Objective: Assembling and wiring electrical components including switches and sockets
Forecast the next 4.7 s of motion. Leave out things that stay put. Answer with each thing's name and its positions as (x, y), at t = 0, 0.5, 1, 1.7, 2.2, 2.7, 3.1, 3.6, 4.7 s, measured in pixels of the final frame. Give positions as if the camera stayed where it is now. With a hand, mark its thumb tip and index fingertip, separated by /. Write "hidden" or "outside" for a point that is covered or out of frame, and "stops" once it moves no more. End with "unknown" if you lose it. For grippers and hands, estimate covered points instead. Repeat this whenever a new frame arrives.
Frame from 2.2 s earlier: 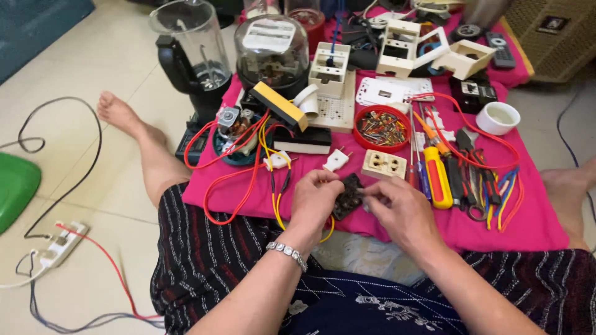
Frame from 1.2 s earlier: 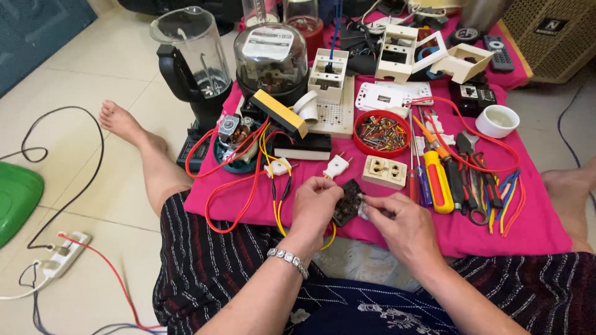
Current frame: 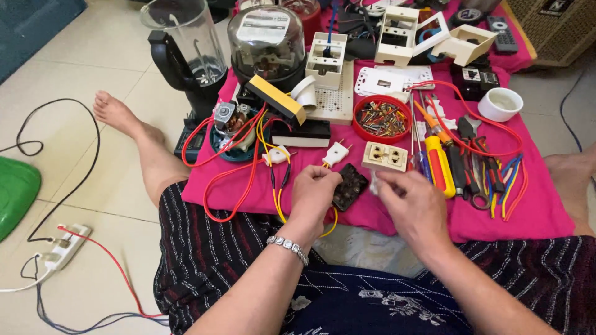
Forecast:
black socket base: (348, 187) (348, 190) (345, 178) (361, 167) (351, 170) (345, 168) stops
small white tissue wad: (374, 183) (370, 184) (384, 191) (390, 166) (369, 174) (368, 179) (367, 176) (371, 175) (352, 197)
left hand: (335, 179)/(332, 177) (336, 181)/(334, 180) (338, 170)/(329, 162) (354, 169)/(354, 159) (346, 172)/(345, 159) (342, 172)/(339, 160) (344, 171)/(340, 159) (342, 171)/(338, 159) (335, 171)/(335, 154)
right hand: (380, 188)/(378, 179) (376, 190)/(369, 179) (392, 197)/(385, 187) (393, 170)/(391, 160) (375, 183)/(368, 174) (369, 191)/(368, 180) (373, 183)/(371, 178) (376, 184)/(376, 182) (359, 204)/(355, 195)

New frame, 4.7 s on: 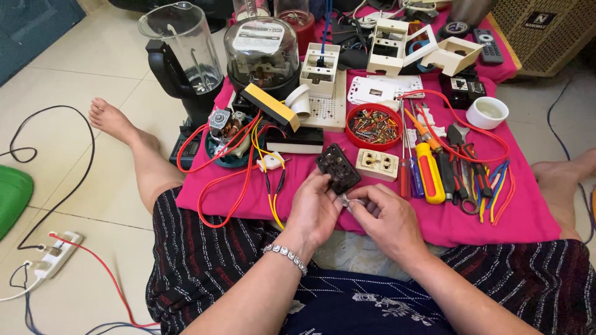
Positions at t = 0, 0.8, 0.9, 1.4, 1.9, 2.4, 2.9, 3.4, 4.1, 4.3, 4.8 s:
black socket base: (338, 168) (340, 169) (341, 169) (342, 169) (339, 167) (342, 165) (347, 159) (347, 158) (348, 160) stops
small white tissue wad: (346, 201) (346, 201) (346, 201) (346, 200) (361, 190) (370, 194) stops
orange tester screwdriver: (423, 131) (423, 131) (423, 131) (423, 131) (423, 131) (423, 131) (422, 124) (426, 122) (427, 163) stops
left hand: (329, 175)/(329, 159) (333, 176)/(331, 159) (334, 175)/(332, 159) (336, 173)/(332, 157) (333, 172)/(328, 156) (333, 169)/(335, 156) (339, 165)/(342, 154) (339, 165)/(341, 152) (340, 166)/(341, 149) (341, 166)/(345, 149) (343, 166)/(348, 150)
right hand: (353, 207)/(349, 199) (351, 207)/(348, 199) (350, 207)/(347, 199) (351, 207)/(348, 199) (365, 198)/(370, 182) (441, 159)/(445, 160) (432, 137)/(434, 137) (431, 127)/(442, 130) (438, 159)/(434, 160) (432, 159)/(429, 162) (433, 157)/(429, 161)

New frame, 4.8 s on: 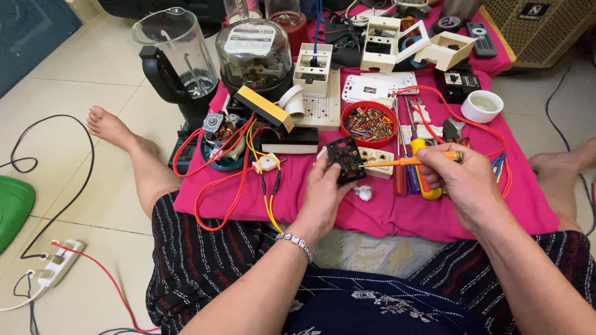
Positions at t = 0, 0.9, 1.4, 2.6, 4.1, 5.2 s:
orange tester screwdriver: (414, 160) (406, 162) (394, 165) (395, 167) (397, 162) (392, 159)
right hand: (425, 154)/(421, 157) (406, 159)/(407, 162) (387, 165)/(392, 159) (387, 166)/(391, 164) (378, 170)/(378, 160) (377, 165)/(378, 158)

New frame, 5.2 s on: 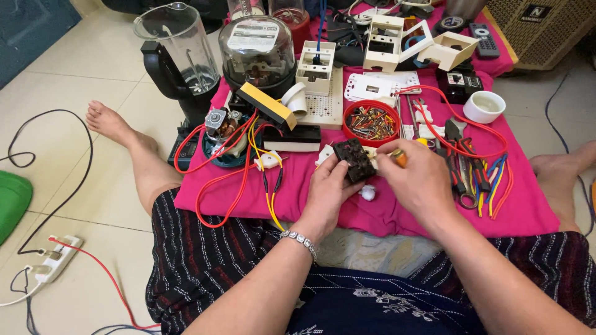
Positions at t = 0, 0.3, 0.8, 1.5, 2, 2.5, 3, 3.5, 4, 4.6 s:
orange tester screwdriver: (395, 156) (421, 150) (416, 165) (424, 148) (446, 146) (436, 148) stops
red and black pliers: (468, 159) (468, 159) (468, 159) (468, 159) (468, 159) (468, 159) (464, 159) (466, 156) (466, 152) (399, 214)
right hand: (380, 162)/(380, 156) (405, 156)/(402, 147) (435, 118)/(413, 131) (454, 125)/(432, 140) (446, 154)/(447, 141) (450, 149)/(446, 143) (468, 166)/(493, 166) (485, 161)/(495, 141) (481, 165)/(468, 164) (400, 217)/(377, 240)

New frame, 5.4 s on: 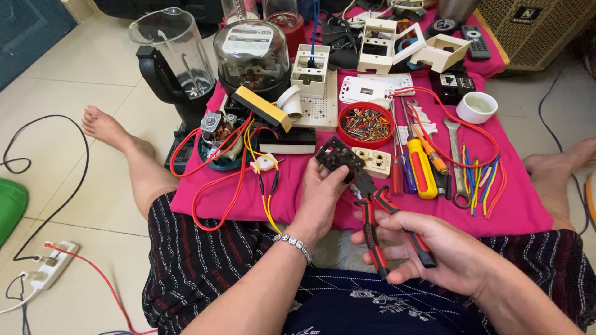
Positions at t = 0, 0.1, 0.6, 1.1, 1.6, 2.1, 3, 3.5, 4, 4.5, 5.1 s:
red and black pliers: (383, 214) (382, 213) (383, 211) (387, 211) (394, 208) (391, 206) (397, 200) (393, 206) (397, 206) (415, 195) (471, 158)
left hand: (343, 171)/(336, 157) (344, 172)/(338, 156) (344, 175)/(339, 152) (346, 175)/(340, 151) (350, 175)/(344, 156) (350, 174)/(334, 149) (349, 167)/(342, 157) (342, 159)/(345, 158) (346, 158)/(344, 161) (346, 158)/(344, 160) (341, 156)/(343, 164)
right hand: (386, 216)/(360, 231) (384, 213)/(360, 231) (389, 213)/(364, 226) (391, 212)/(362, 218) (399, 210)/(367, 216) (392, 209)/(365, 219) (394, 213)/(387, 221) (399, 217)/(372, 213) (408, 212)/(375, 211) (420, 206)/(397, 215) (467, 151)/(466, 177)

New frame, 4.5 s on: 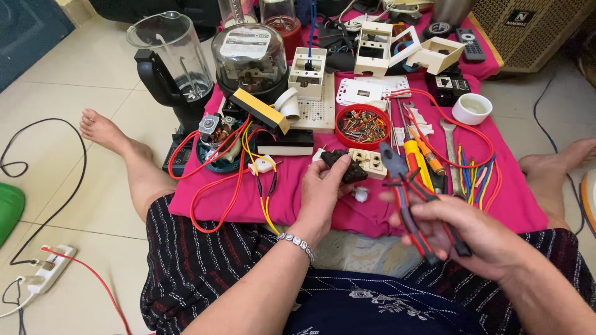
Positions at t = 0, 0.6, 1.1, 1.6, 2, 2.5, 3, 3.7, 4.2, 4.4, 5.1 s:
black socket base: (345, 167) (342, 168) (349, 170) (351, 168) (351, 166) (351, 166) (352, 166) (351, 166) (358, 170) stops
red and black pliers: (412, 193) (467, 156) (455, 140) (444, 136) (435, 142) stops
left hand: (344, 159)/(342, 161) (339, 157)/(341, 164) (344, 165)/(349, 165) (344, 163)/(352, 164) (344, 165)/(351, 163) (351, 164)/(352, 160) (347, 161)/(351, 159) (352, 164)/(354, 157) (349, 167)/(348, 155) stops
right hand: (417, 205)/(395, 215) (464, 152)/(463, 177) (453, 151)/(466, 143) (434, 145)/(456, 137) (439, 139)/(436, 132) (353, 191)/(362, 152) (363, 184)/(366, 151) (364, 181)/(365, 151) (365, 168)/(362, 163) (367, 169)/(366, 167) (363, 173)/(360, 164)

